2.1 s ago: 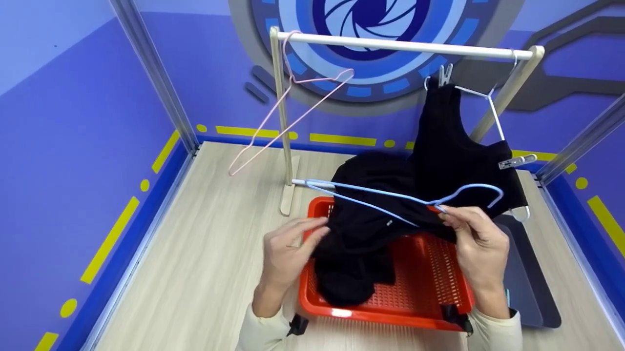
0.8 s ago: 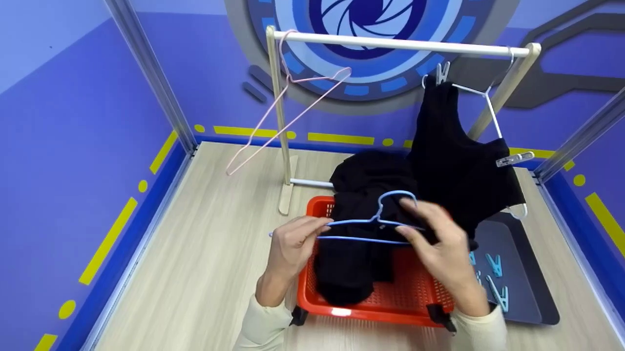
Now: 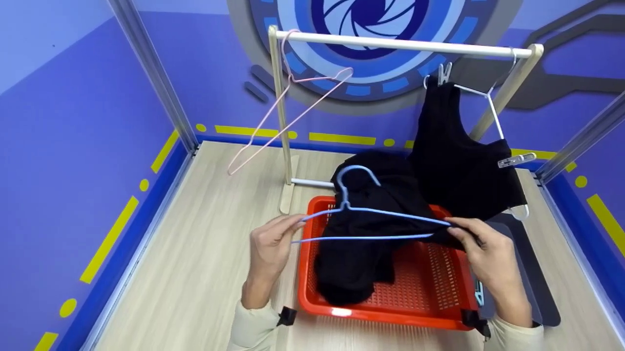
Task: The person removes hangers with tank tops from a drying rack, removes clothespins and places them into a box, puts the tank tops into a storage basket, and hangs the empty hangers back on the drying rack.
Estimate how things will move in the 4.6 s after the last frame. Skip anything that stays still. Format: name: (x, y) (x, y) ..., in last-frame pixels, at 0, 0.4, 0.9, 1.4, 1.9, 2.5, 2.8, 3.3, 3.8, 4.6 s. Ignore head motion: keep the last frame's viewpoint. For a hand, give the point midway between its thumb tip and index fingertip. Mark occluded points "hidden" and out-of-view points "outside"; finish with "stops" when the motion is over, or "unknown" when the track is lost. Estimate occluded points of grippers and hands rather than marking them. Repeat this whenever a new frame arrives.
blue hanger: (353, 221) (330, 194) (316, 184) (316, 189) (315, 191) stops
left hand: (308, 222) (288, 218) (288, 219) (294, 223) (295, 226) (298, 228) stops
right hand: (451, 228) (453, 229) (418, 239) (388, 256) (389, 233) (384, 194) (383, 199) (403, 177) (390, 224) (379, 205)

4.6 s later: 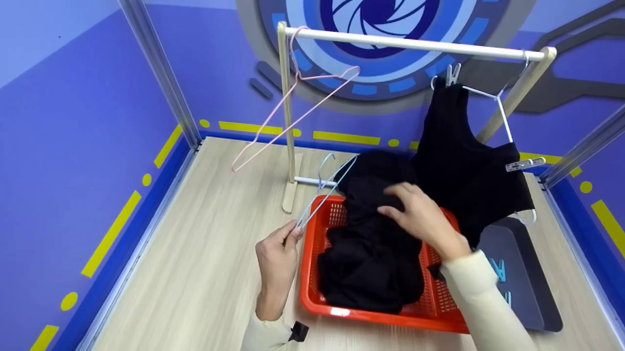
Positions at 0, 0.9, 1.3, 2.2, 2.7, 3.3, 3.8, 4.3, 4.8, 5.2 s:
blue hanger: (324, 192) (326, 192) (325, 193) (327, 192) (327, 191) (328, 191) (328, 190) (329, 190) (328, 188) (330, 157)
black tank top: (371, 251) (372, 251) (378, 249) (358, 271) (365, 269) (377, 270) stops
left hand: (305, 228) (306, 229) (306, 229) (309, 231) (309, 231) (309, 230) (310, 230) (310, 230) (307, 222) (303, 195)
right hand: (384, 206) (383, 200) (405, 186) (364, 259) (387, 243) (441, 237) (466, 239) (467, 251) stops

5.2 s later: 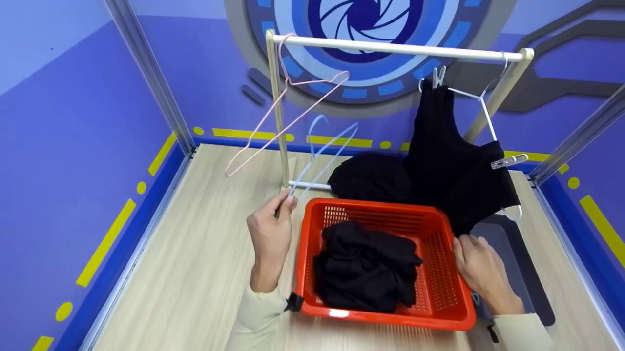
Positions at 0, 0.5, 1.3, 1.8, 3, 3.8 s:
blue hanger: (320, 160) (317, 117) (325, 104) (324, 103) (314, 107) (314, 107)
left hand: (296, 198) (293, 159) (308, 131) (306, 135) (317, 168) (408, 180)

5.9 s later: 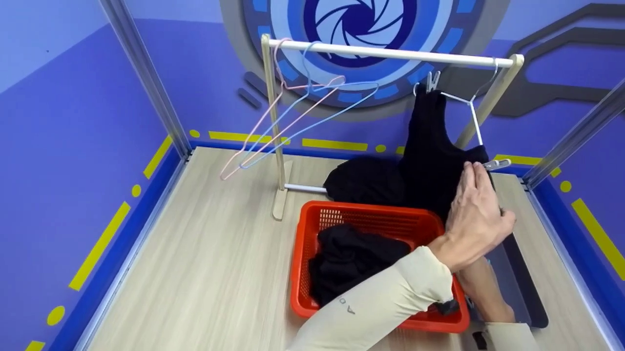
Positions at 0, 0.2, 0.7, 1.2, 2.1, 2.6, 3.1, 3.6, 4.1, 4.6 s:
black tank top: (437, 164) (432, 164) (417, 160) (411, 150) (405, 161) (399, 156) (385, 158) (377, 177) (376, 200) (375, 215)
white hanger: (473, 116) (466, 116) (446, 113) (424, 109) (402, 101) (389, 98) (370, 104) (353, 137) (368, 177) (376, 198)
gray clothespin: (433, 82) (432, 81) (428, 80) (421, 79) (430, 77) (434, 72) (430, 76) (423, 112) (437, 176) (437, 209)
gray clothespin: (497, 165) (482, 165) (447, 163) (416, 158) (375, 145) (353, 141) (316, 149) (298, 177) (308, 197) (315, 208)
left hand: (492, 187) (478, 189) (447, 194) (414, 180) (379, 170) (360, 161) (325, 168) (305, 193) (311, 211) (316, 220)

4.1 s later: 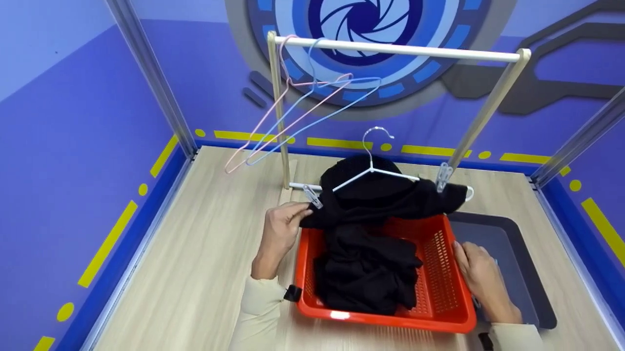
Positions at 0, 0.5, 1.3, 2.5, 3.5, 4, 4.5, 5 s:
black tank top: (381, 200) (380, 215) (380, 219) stops
white hanger: (373, 177) (381, 199) (379, 206) (382, 212) stops
gray clothespin: (443, 176) (443, 210) (439, 216) (442, 221) (460, 214) (487, 212) (469, 217) (462, 231)
gray clothespin: (312, 197) (320, 208) (319, 214) (319, 220) stops
left hand: (316, 212) (320, 220) (320, 227) (320, 231) stops
right hand: (461, 256) (460, 256) (461, 256) (448, 221) (468, 218) (487, 214) (471, 221) (466, 231)

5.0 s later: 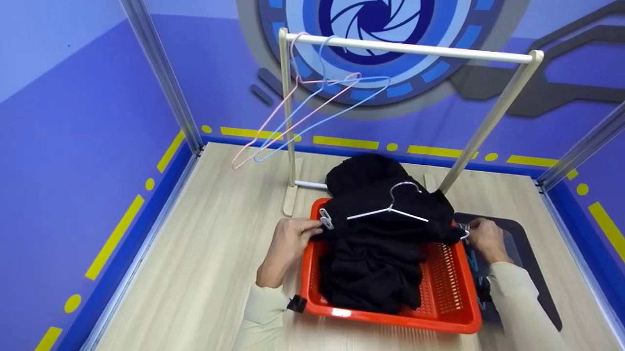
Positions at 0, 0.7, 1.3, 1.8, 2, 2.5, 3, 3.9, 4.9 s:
black tank top: (387, 222) (386, 222) (387, 222) (387, 223) (387, 223) (387, 223) (383, 223) (400, 223) (399, 223)
right hand: (472, 232) (474, 232) (476, 218) (471, 216) (468, 216) (452, 214) (411, 221) (332, 221) (326, 229)

